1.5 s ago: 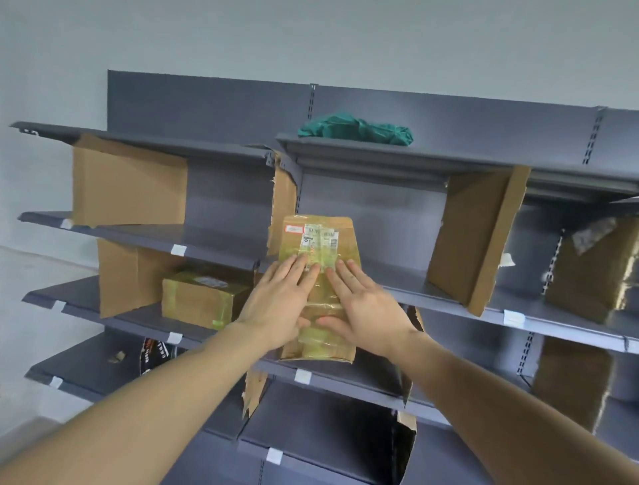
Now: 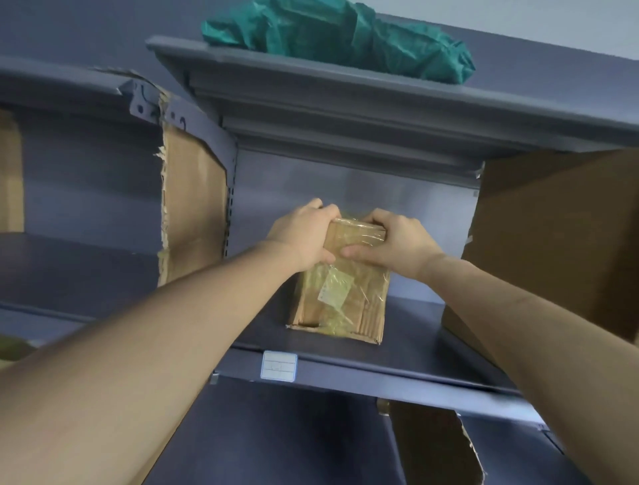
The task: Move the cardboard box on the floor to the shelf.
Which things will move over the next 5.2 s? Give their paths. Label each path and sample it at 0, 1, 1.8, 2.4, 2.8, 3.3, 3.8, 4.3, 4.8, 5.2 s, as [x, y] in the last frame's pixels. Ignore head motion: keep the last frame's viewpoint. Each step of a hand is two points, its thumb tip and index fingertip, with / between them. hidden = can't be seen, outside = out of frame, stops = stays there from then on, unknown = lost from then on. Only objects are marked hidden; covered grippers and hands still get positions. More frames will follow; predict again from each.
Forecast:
left hand: [337, 258]/[336, 220] outside unknown
right hand: [342, 252]/[360, 234] outside unknown

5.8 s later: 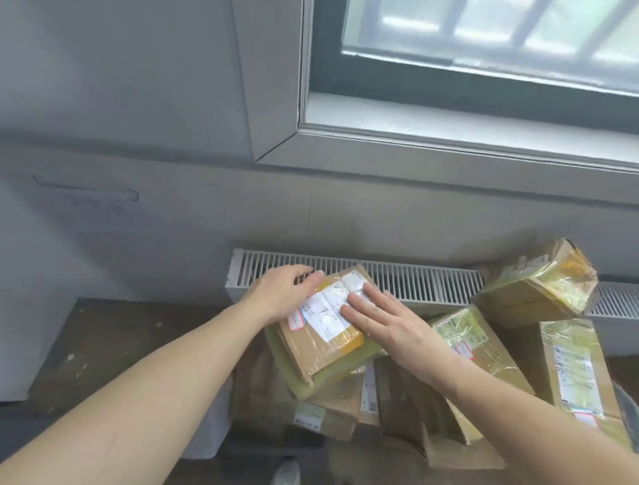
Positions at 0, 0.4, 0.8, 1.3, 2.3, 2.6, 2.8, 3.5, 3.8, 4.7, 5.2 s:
small cardboard box with yellow tape and a large white label: [326, 328] [340, 267] [370, 193] [384, 215] [418, 251] [389, 285] [287, 339] hidden hidden hidden hidden
left hand: [325, 273]/[315, 270] [351, 214]/[349, 220] [387, 108]/[345, 128] [456, 114]/[334, 139] [472, 440]/[524, 189] outside/[448, 233] unknown
right hand: [376, 327]/[344, 303] [436, 246]/[416, 195] [474, 179]/[444, 153] [528, 186]/[479, 166] [592, 202]/[515, 193] outside/[634, 148] unknown

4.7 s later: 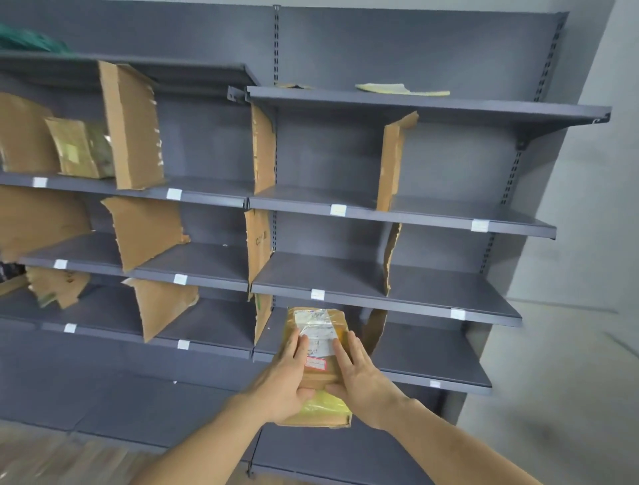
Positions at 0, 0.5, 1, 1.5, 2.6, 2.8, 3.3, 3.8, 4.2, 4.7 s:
small cardboard box with yellow tape and a large white label: [316, 364] [291, 368] [174, 369] outside outside outside outside outside outside outside
left hand: [315, 386]/[306, 329] [290, 394]/[277, 337] [174, 392]/[155, 343] outside outside outside outside outside outside outside
right hand: [324, 379]/[333, 331] [300, 387]/[308, 340] [186, 382]/[192, 338] outside/[6, 338] outside outside outside outside outside outside

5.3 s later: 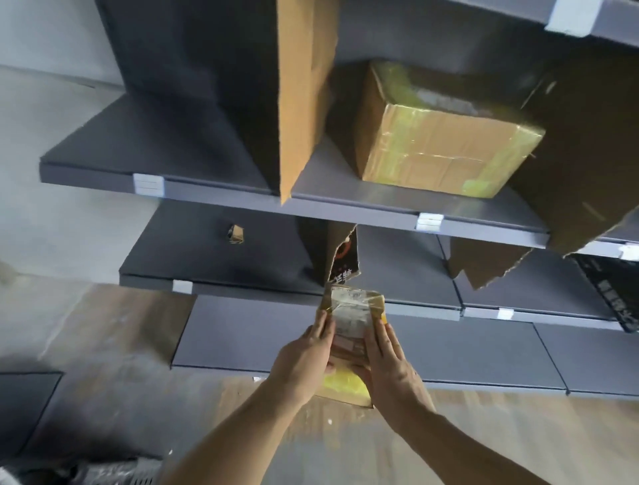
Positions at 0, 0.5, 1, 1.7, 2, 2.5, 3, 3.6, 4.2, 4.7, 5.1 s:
small cardboard box with yellow tape and a large white label: [350, 343] [458, 347] [442, 325] [411, 280] [406, 270] [403, 267] [413, 259] [413, 259] hidden hidden hidden
left hand: [334, 356]/[333, 304] [442, 361]/[442, 313] [429, 345]/[425, 299] [402, 298]/[394, 260] [395, 284]/[391, 246] [391, 266]/[387, 249] [399, 283]/[396, 258] outside outside outside outside
right hand: [349, 365]/[370, 317] [468, 373]/[473, 334] [451, 355]/[457, 320] [415, 302]/[429, 267] [413, 283]/[421, 250] [412, 264]/[419, 247] [437, 304]/[444, 276] outside outside unknown

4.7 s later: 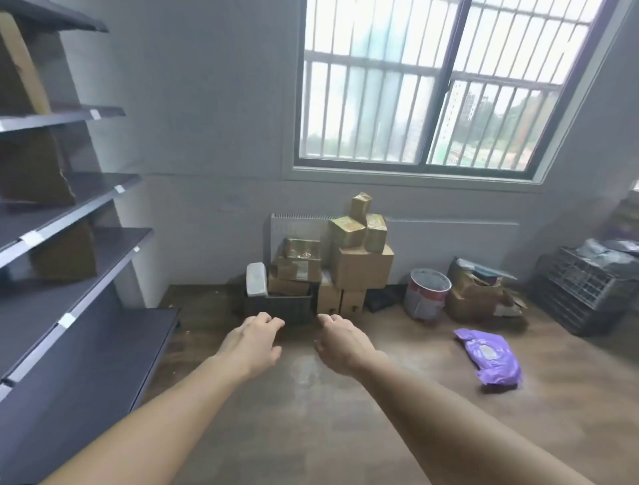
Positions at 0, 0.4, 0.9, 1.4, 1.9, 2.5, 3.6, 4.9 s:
square taped cardboard box with a red-edged sticker: [347, 232] [347, 232] [347, 232] [347, 232] [347, 232] [346, 232] [349, 245] [300, 194]
left hand: [280, 341]/[283, 316] [292, 266]/[286, 256] [313, 223]/[307, 216] [324, 203]/[322, 196] [334, 194]/[336, 188] [336, 211]/[338, 207] [333, 225]/[338, 215] [303, 185]/[297, 170]
right hand: [318, 338]/[320, 320] [315, 269]/[313, 269] [338, 229]/[341, 222] [344, 206]/[346, 202] [350, 199]/[353, 198] [350, 215]/[352, 216] [344, 230]/[353, 222] [319, 183]/[314, 171]

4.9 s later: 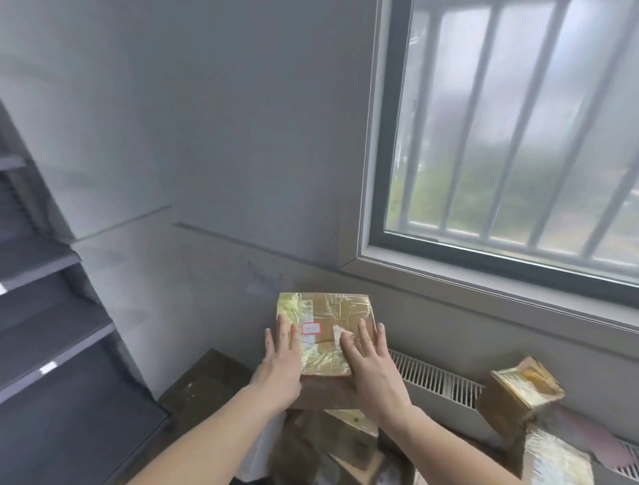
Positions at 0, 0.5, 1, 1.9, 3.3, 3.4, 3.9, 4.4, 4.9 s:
square taped cardboard box with a red-edged sticker: [326, 345] [282, 351] [280, 351] outside outside outside hidden hidden hidden
left hand: [288, 373]/[291, 318] [257, 383]/[243, 327] [259, 383]/[241, 327] outside unknown
right hand: [342, 374]/[345, 328] [292, 379]/[298, 329] [292, 379]/[299, 329] outside outside outside unknown

